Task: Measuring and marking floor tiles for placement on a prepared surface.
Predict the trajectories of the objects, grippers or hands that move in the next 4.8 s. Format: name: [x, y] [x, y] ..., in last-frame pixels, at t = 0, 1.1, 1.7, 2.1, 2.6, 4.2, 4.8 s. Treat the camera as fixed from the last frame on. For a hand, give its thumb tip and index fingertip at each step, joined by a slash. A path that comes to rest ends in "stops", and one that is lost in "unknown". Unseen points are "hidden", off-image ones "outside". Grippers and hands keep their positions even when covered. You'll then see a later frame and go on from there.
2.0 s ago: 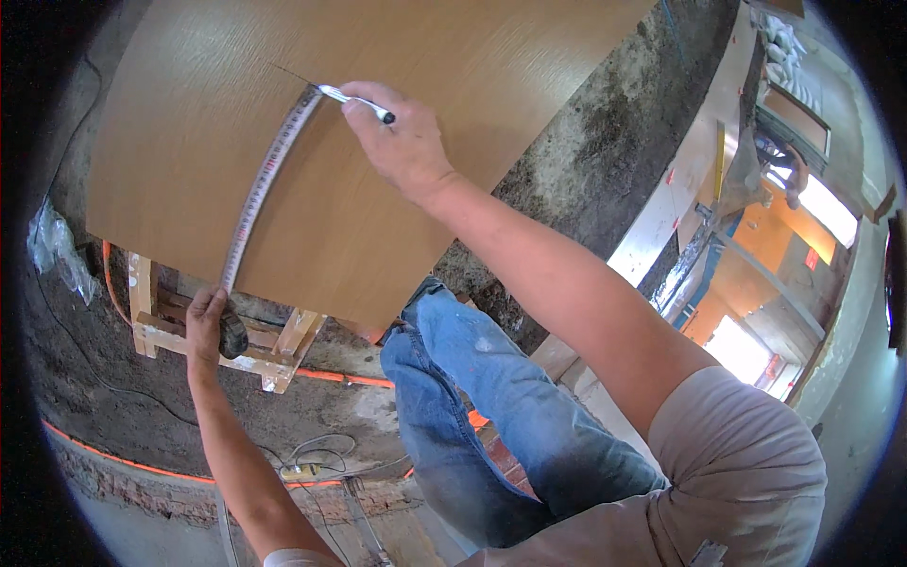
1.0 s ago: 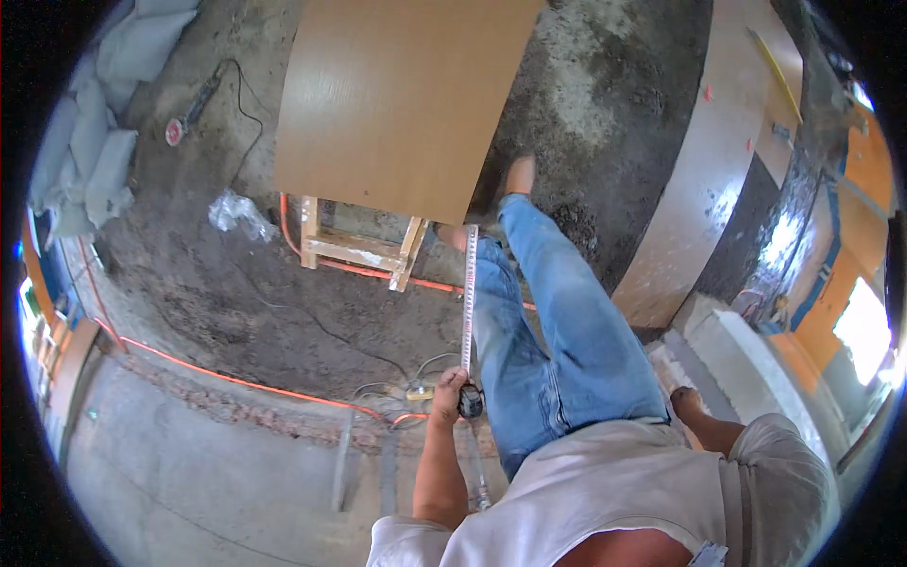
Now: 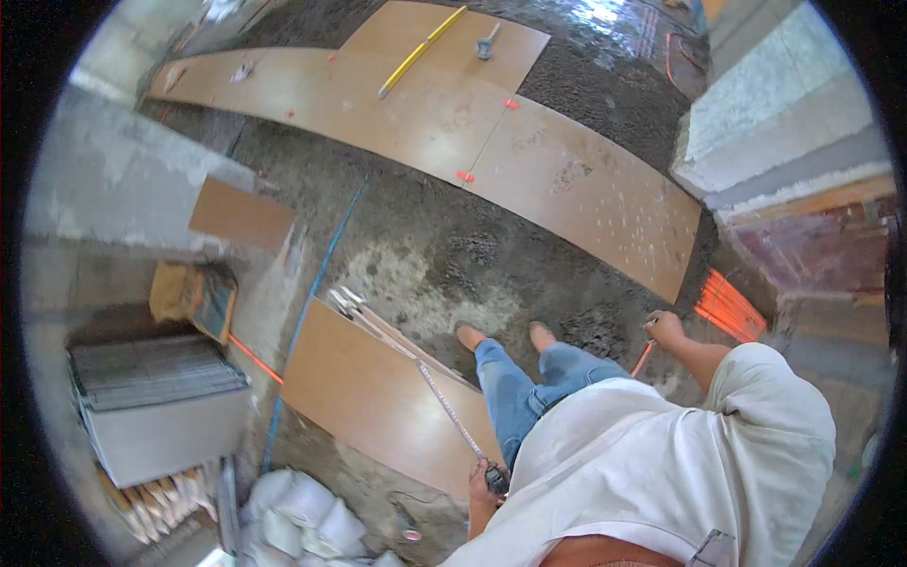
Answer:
tape measure with black case: [496, 479] [342, 305] [311, 230] [385, 132] [503, 76] [642, 19] outside
white marker pen: [651, 323] [585, 273] [565, 351] [548, 376] [757, 143] hidden outside
left hand: [485, 462]/[490, 464] [353, 280]/[353, 285] [325, 214]/[334, 218] [403, 122]/[409, 127] [518, 78]/[520, 79] [633, 15]/[634, 18] outside
right hand: [649, 328]/[649, 323] [584, 270]/[582, 272] [554, 339]/[552, 345] [548, 368]/[541, 376] [756, 135]/[757, 149] [709, 1]/[713, 4] outside

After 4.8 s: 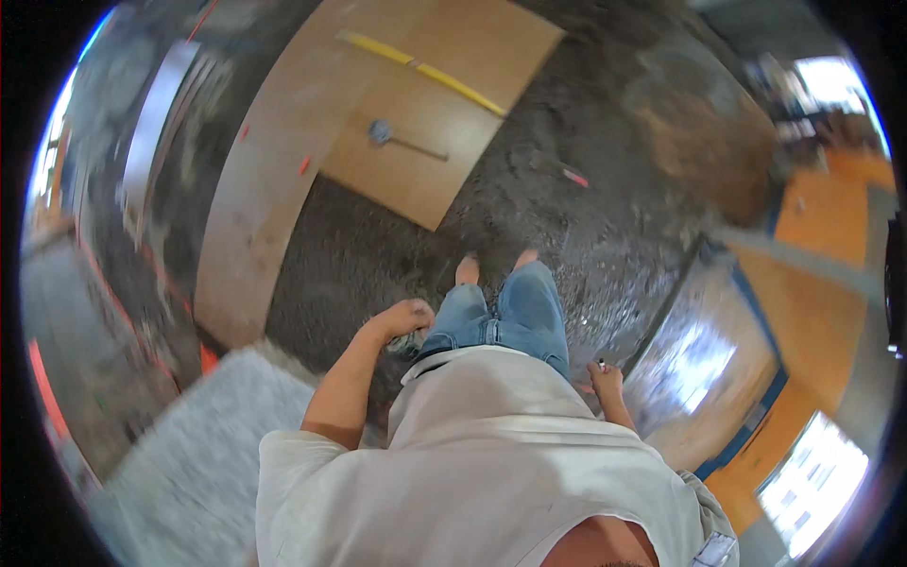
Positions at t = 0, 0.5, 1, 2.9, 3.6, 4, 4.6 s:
tape measure with black case: [405, 342] hidden hidden [479, 174] stops
white marker pen: [601, 364] [611, 234] [642, 247] [482, 159] [485, 161] [466, 172] [461, 177]
left hand: [432, 323]/[433, 322] [542, 328]/[531, 330] [579, 369]/[580, 367] [382, 321]/[381, 318] [386, 333]/[385, 329] [384, 321]/[384, 318] [382, 324]/[382, 321]
right hand: [591, 364]/[594, 377] [612, 239]/[617, 233] [646, 254]/[650, 249] [490, 165]/[488, 158] [488, 165]/[488, 163] [468, 173]/[465, 174] [464, 179]/[458, 181]

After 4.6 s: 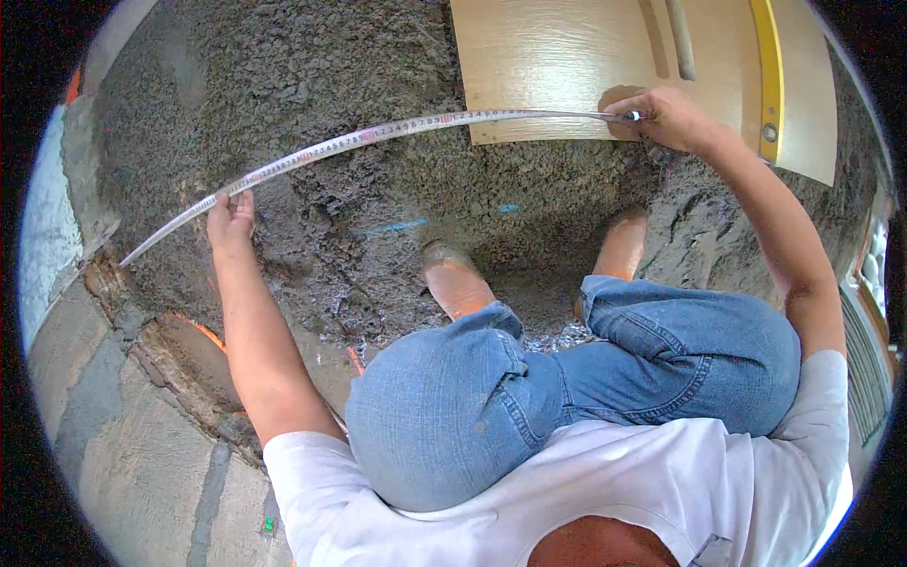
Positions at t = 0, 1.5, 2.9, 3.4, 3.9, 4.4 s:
left hand: [220, 196]/[224, 190] [522, 201]/[524, 150] [276, 176]/[283, 174] stops

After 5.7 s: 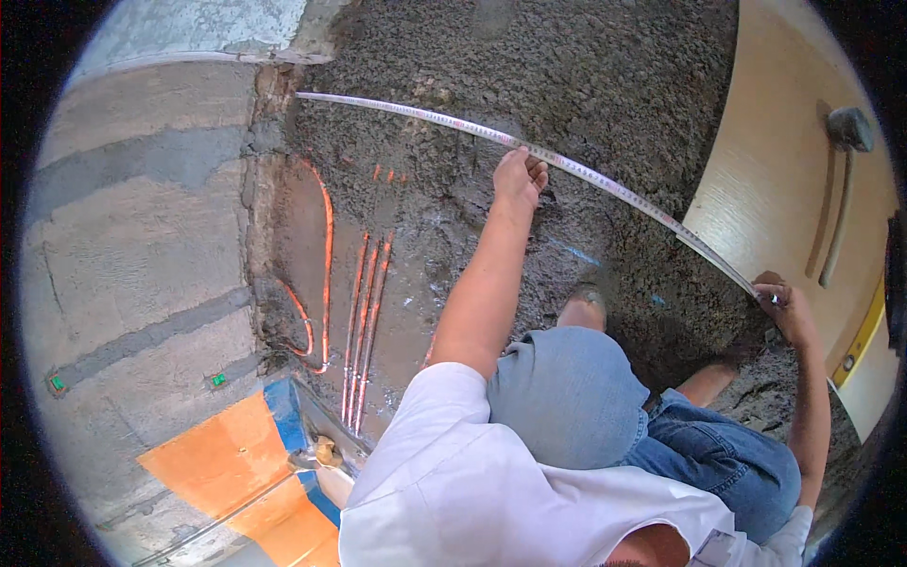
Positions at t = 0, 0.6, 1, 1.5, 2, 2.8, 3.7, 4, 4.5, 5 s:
tape measure with black case: [774, 332] [769, 330] [769, 329] [772, 330] [772, 332] [770, 329] [768, 333] [774, 343] [717, 364] [667, 337]
white marker pen: [772, 298] [766, 293] [768, 293] [769, 293] [770, 293] [768, 292] [765, 298] [771, 306] [706, 316] [776, 242]
left hand: [521, 148]/[526, 150] [505, 145]/[513, 148] [660, 254]/[660, 256] [657, 232]/[660, 232] [671, 243]/[670, 247] [664, 231]/[665, 231] [661, 237]/[661, 236] [658, 235]/[658, 236] [661, 296]/[677, 312] [635, 287]/[653, 303]
right hand: [766, 307]/[758, 289] [759, 302]/[752, 287] [758, 302]/[750, 286] [760, 302]/[751, 285] [761, 301]/[753, 285] [759, 301]/[750, 284] [758, 307]/[750, 289] [762, 315]/[754, 297] [691, 341]/[689, 322] [784, 229]/[764, 235]

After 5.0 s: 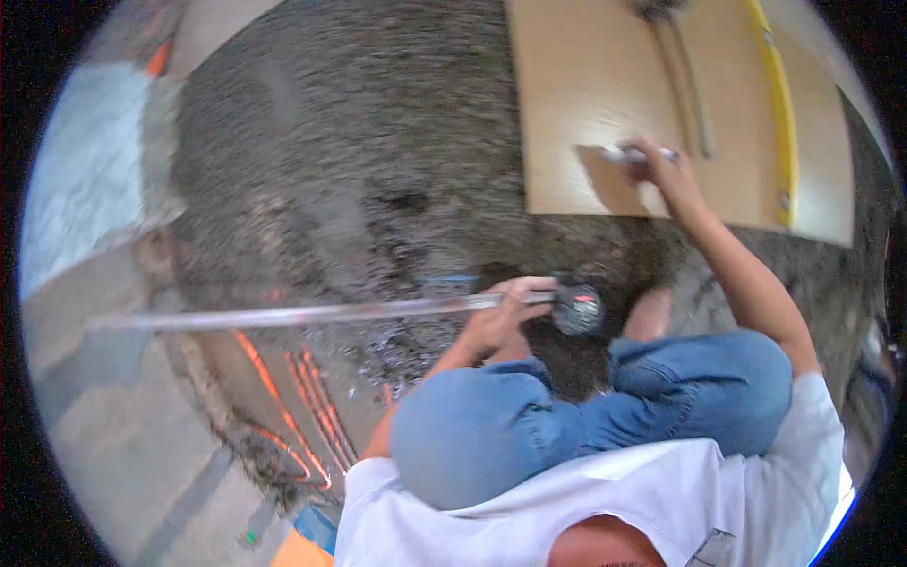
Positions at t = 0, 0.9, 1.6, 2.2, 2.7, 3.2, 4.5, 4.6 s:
tape measure with black case: [577, 308] [576, 312] [575, 306] [563, 501] outside outside [198, 519] [202, 522]
white marker pen: [641, 155] [638, 174] [655, 145] [625, 384] hidden hidden [193, 468] [196, 476]
left hand: [518, 284]/[548, 284] [511, 284]/[538, 288] [542, 285]/[558, 287] [631, 410]/[607, 402] outside outside [194, 496]/[211, 487] [197, 500]/[215, 491]
right hand: [640, 139]/[625, 155] [625, 167]/[620, 164] [628, 133]/[619, 133] [498, 454]/[490, 340] outside [108, 465]/[127, 492] [191, 463]/[198, 474] [193, 472]/[201, 483]

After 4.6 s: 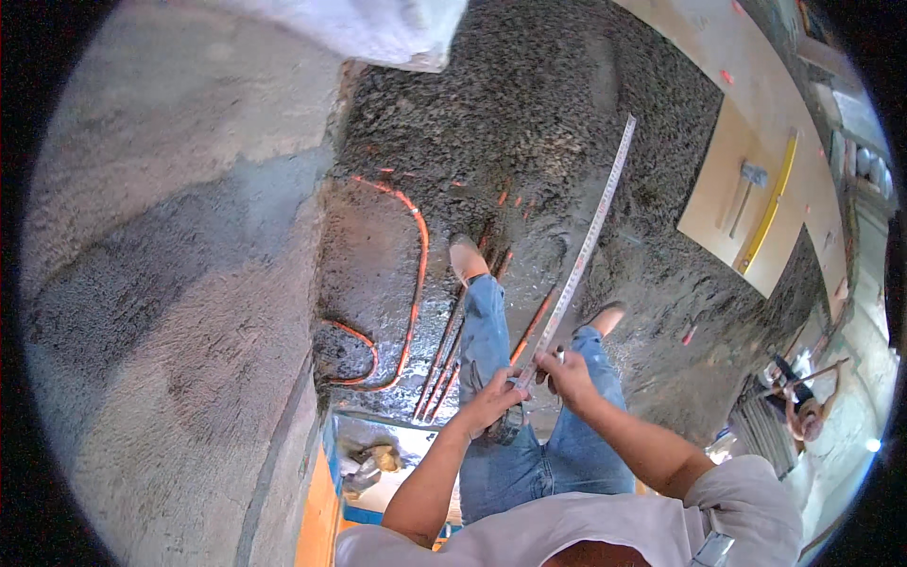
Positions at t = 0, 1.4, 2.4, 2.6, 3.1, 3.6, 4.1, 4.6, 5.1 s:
tape measure with black case: [505, 422] [647, 457] [658, 446] [664, 439] [666, 427] [620, 357] [580, 220] [515, 156] [495, 177]
white marker pen: [558, 354] [645, 451] [669, 435] [675, 426] [686, 407] [644, 326] [606, 188] [534, 128] [513, 151]
yellow spirit level: [774, 201] [774, 201] [862, 289] [821, 427] [484, 448] [250, 39] [287, 38] [287, 32] [322, 26]
left hand: [524, 391]/[524, 375] [742, 255]/[737, 254] [812, 348]/[820, 323] [785, 389]/[790, 382] [481, 430]/[417, 413] [275, 4]/[237, 12] [233, 16]/outside outside outside
right hand: [540, 355]/[540, 366] [646, 446]/[643, 448] [665, 433]/[660, 435] [670, 426]/[666, 428] [674, 405]/[669, 404] [623, 319]/[615, 324] [584, 188]/[575, 193] [515, 126]/[507, 128] [495, 151]/[489, 152]

